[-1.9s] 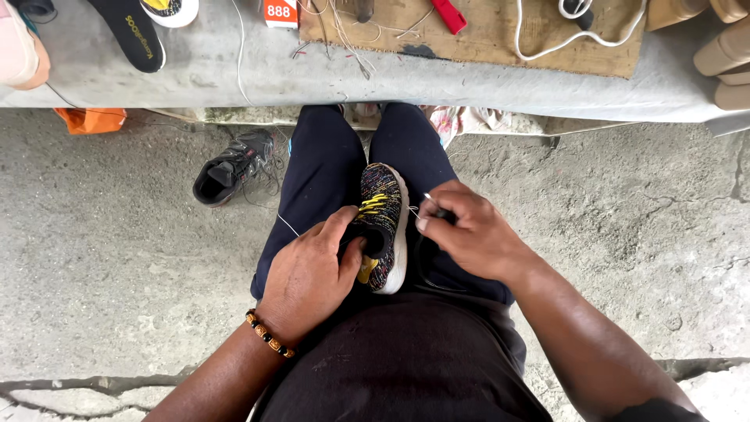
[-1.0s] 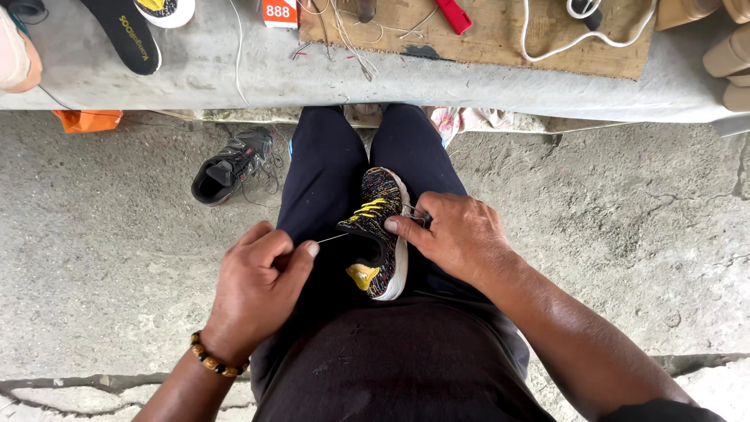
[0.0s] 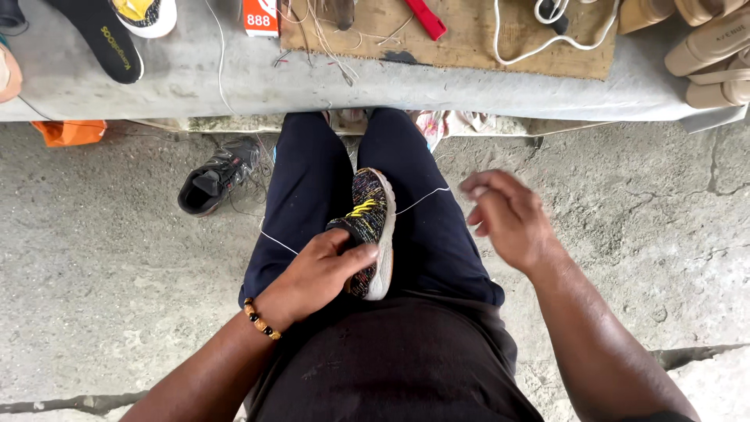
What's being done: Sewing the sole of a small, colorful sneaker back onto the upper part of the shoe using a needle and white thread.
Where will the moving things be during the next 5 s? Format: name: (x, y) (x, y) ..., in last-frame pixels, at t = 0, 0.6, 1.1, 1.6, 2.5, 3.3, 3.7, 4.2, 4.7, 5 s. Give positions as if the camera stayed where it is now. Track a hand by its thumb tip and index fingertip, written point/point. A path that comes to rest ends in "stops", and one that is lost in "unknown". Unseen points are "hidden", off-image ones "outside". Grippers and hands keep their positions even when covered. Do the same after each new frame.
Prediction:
dark-handled stitching awl: (412, 219) (417, 229) (414, 223) (414, 218) (415, 209) (401, 218) (395, 221) (394, 211) hidden hidden
white sewing thread: (420, 200) (420, 200) (420, 200) (420, 200) (420, 200) (420, 200) (420, 200) (420, 200) (308, 250) (276, 216)
left hand: (376, 251)/(355, 265) (372, 243)/(356, 256) (376, 240)/(358, 254) (371, 243)/(360, 257) (381, 234)/(359, 239) (376, 238)/(364, 245) (378, 237)/(361, 245) (369, 246)/(360, 246) (259, 288)/(268, 275) (336, 239)/(350, 231)
right hand: (476, 188)/(462, 183) (416, 235)/(398, 210) (412, 228)/(392, 206) (415, 222)/(405, 219) (415, 220)/(399, 209) (396, 223)/(394, 218) (393, 225)/(387, 216) (393, 223)/(391, 207) (396, 218)/(412, 217) (391, 220)/(404, 216)

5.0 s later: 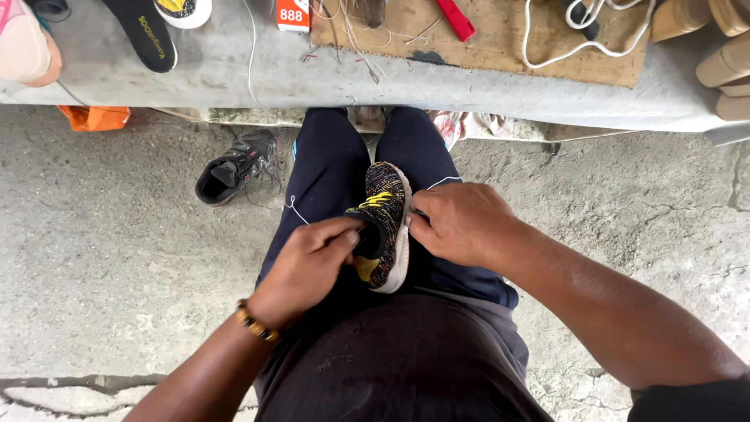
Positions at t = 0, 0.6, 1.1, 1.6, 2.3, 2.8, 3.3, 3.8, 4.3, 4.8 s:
dark-handled stitching awl: hidden hidden (433, 224) (426, 228) (437, 211) (452, 218) (428, 215) (432, 218) (430, 231) hidden
white sewing thread: (296, 212) (298, 217) (422, 218) (416, 210) (416, 207) (426, 216) (354, 242) (416, 211) (333, 231) (430, 200)
left hand: (353, 237)/(367, 230) (359, 244)/(376, 226) (369, 240)/(378, 227) (297, 248)/(322, 218) (345, 253)/(349, 209) (338, 250)/(340, 217) (331, 253)/(314, 275) (352, 248)/(361, 234) (307, 235)/(287, 253) (380, 239)/(368, 240)
right hand: (409, 221)/(421, 217) (411, 223)/(417, 217) (422, 233)/(428, 223) (381, 272)/(415, 224) (433, 214)/(426, 199) (460, 222)/(443, 218) (420, 217)/(416, 201) (405, 229)/(417, 205) (384, 247)/(431, 240) (468, 207)/(458, 193)

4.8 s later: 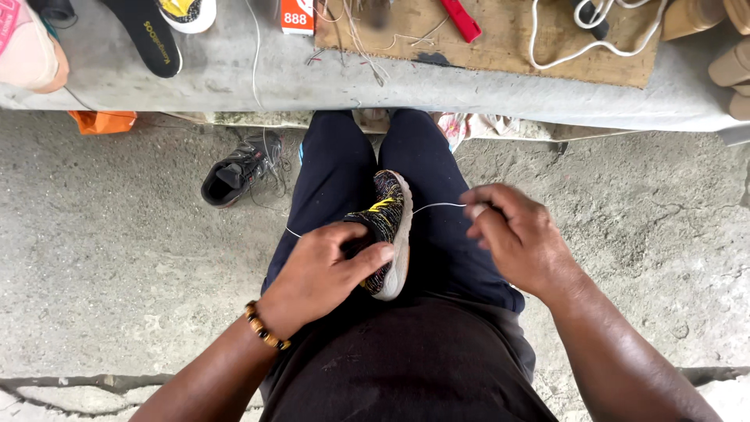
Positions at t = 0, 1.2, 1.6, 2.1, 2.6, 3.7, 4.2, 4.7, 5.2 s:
dark-handled stitching awl: hidden (428, 234) (415, 232) (418, 226) (422, 220) (446, 216) (480, 208) (430, 216) (443, 231)
white sewing thread: (436, 205) (300, 235) (300, 235) (300, 235) (334, 233) (427, 201) (441, 214) (413, 210) (419, 224)
left hand: (385, 245)/(373, 245) (387, 255)/(378, 259) (388, 253)/(381, 255) (395, 252)/(378, 257) (286, 249)/(291, 243) (365, 247)/(380, 237) (364, 251)/(362, 234) (269, 230)/(266, 217) (383, 259)/(362, 206)
right hand: (475, 213)/(464, 198) (430, 239)/(417, 232) (418, 239)/(412, 233) (409, 245)/(414, 232) (419, 230)/(422, 220) (414, 229)/(453, 213) (482, 208)/(464, 221) (432, 222)/(425, 208) (441, 237)/(431, 222)

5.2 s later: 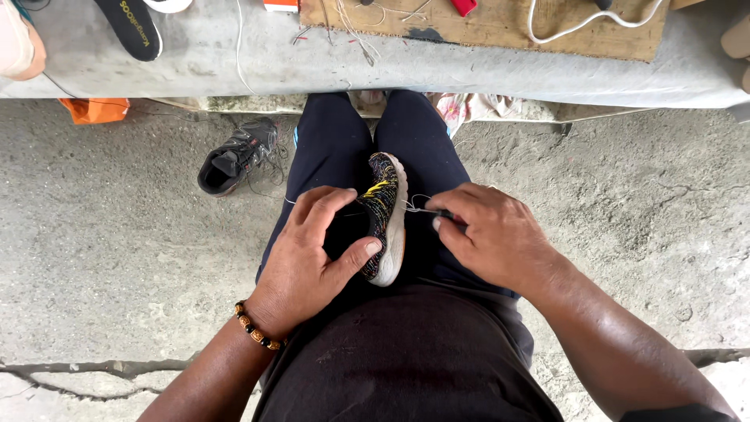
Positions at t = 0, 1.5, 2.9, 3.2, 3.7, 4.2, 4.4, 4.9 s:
dark-handled stitching awl: (439, 213) (438, 227) (422, 224) (463, 193) (421, 227) (423, 228) hidden hidden
white sewing thread: (415, 206) (414, 219) (328, 217) (424, 196) (414, 206) stops
left hand: (376, 243)/(354, 189) (380, 244)/(362, 226) (310, 220)/(289, 239) (360, 234)/(350, 219) (373, 244)/(365, 250) (372, 245)/(366, 248) stops
right hand: (436, 220)/(427, 204) (446, 232)/(431, 219) (379, 237)/(420, 232) (440, 202)/(442, 179) (420, 233)/(403, 212) (424, 231)/(403, 216) (419, 231)/(406, 227) (402, 235)/(404, 228)

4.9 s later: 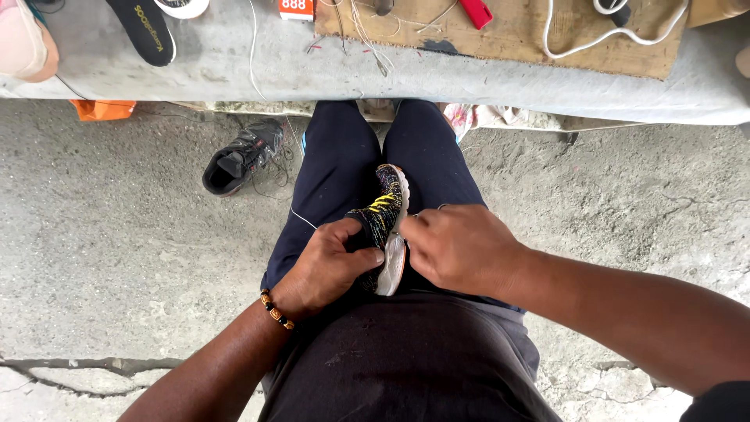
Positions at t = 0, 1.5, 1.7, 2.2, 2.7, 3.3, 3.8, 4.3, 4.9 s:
dark-handled stitching awl: hidden (424, 224) (422, 225) (422, 225) (455, 217) (450, 216) (442, 226) (451, 231) (449, 233)
white sewing thread: (302, 219) (359, 240) (341, 232) (300, 211) (436, 223) (425, 218) (420, 223) (427, 224) (429, 224)
left hand: (381, 251)/(371, 253) (345, 250)/(326, 231) (309, 242)/(311, 239) (372, 230)/(387, 218) (378, 234)/(388, 219) (332, 231)/(337, 214) (344, 241)/(340, 208) (374, 254)/(361, 204) (378, 254)/(366, 204)
right hand: (411, 245)/(413, 238) (420, 237)/(422, 222) (420, 231)/(419, 221) (411, 235)/(417, 218) (416, 238)/(464, 213) (460, 227)/(440, 226) (438, 230)/(432, 218) (446, 241)/(440, 221) (444, 242)/(439, 224)

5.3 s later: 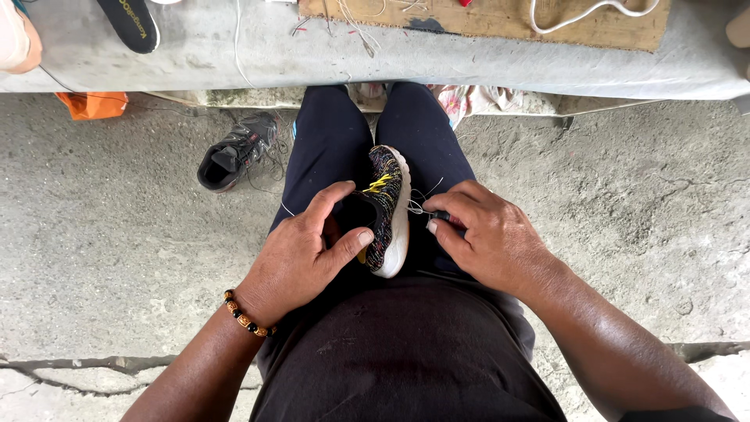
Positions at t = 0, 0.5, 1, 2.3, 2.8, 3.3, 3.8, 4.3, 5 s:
dark-handled stitching awl: (437, 215) (440, 216) (475, 203) (447, 200) (421, 224) (413, 222) (403, 225) hidden hidden
white sewing thread: (416, 206) (415, 206) (341, 220) (416, 199) (288, 216) stops
left hand: (364, 233)/(352, 186) (361, 235)/(349, 188) (315, 232)/(307, 245) (331, 214)/(314, 204) (381, 234)/(374, 236) (380, 235)/(377, 233) (380, 241)/(374, 240) stops
right hand: (433, 223)/(426, 206) (435, 226)/(426, 211) (455, 202)/(450, 182) (424, 216)/(431, 191) (419, 232)/(402, 208) (421, 226)/(402, 214) (409, 232)/(403, 228) stops

